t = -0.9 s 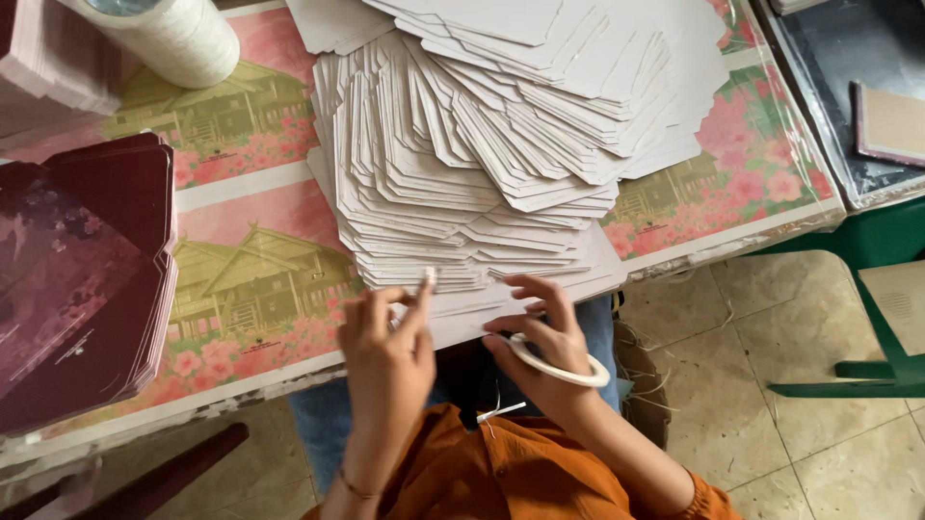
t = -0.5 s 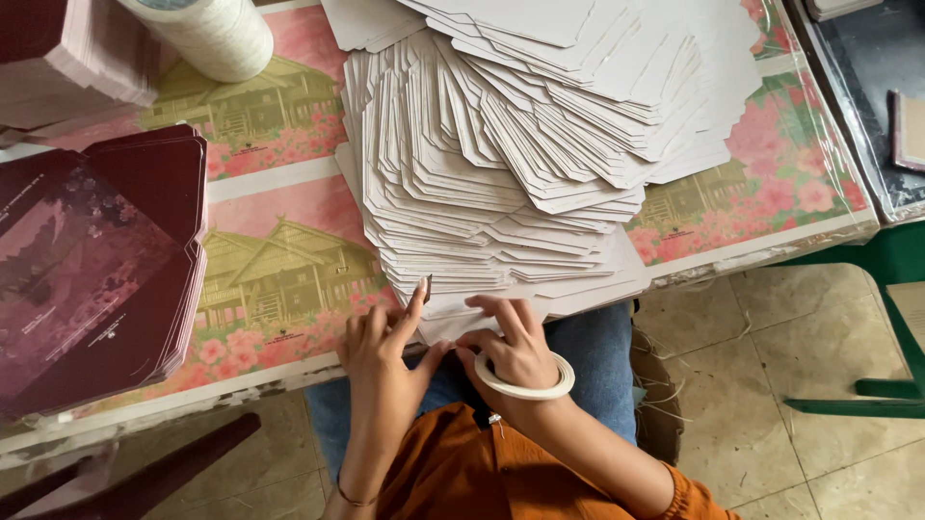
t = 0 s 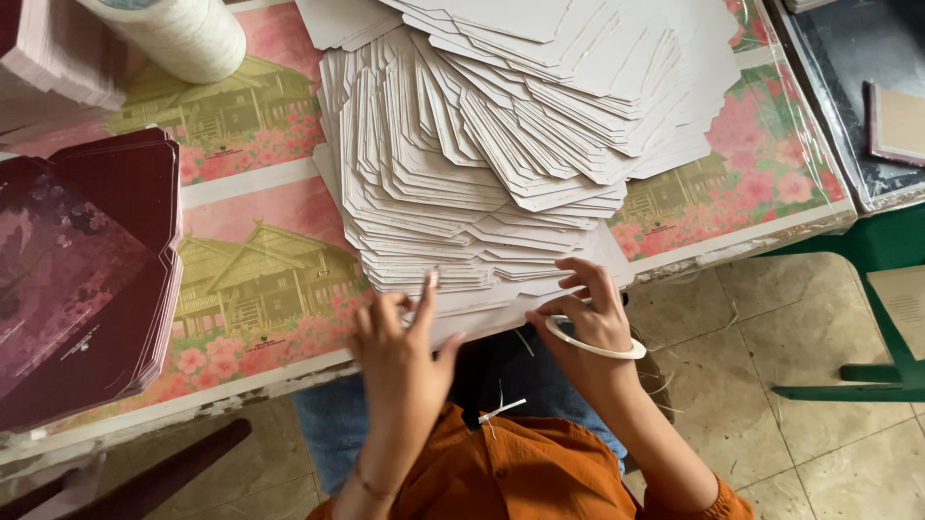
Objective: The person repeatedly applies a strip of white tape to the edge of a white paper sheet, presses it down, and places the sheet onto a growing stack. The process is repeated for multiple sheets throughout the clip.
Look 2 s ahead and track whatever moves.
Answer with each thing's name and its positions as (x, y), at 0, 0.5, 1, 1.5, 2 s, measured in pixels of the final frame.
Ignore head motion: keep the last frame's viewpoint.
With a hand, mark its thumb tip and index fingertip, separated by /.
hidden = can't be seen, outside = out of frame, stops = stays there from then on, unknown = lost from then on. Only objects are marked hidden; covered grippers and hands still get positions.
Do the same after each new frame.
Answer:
white tape roll: (594, 339) (615, 339) (584, 349) (520, 365) (593, 352)
white paper sheet: (491, 309) (519, 269) (497, 285) hidden hidden
left hand: (460, 334)/(429, 273) (488, 240)/(533, 213) (490, 319)/(513, 294) (422, 341)/(413, 282) (434, 343)/(407, 274)
right hand: (531, 314)/(541, 316) (554, 281)/(557, 280) (527, 309)/(530, 311) (452, 349)/(455, 351) (525, 327)/(536, 327)

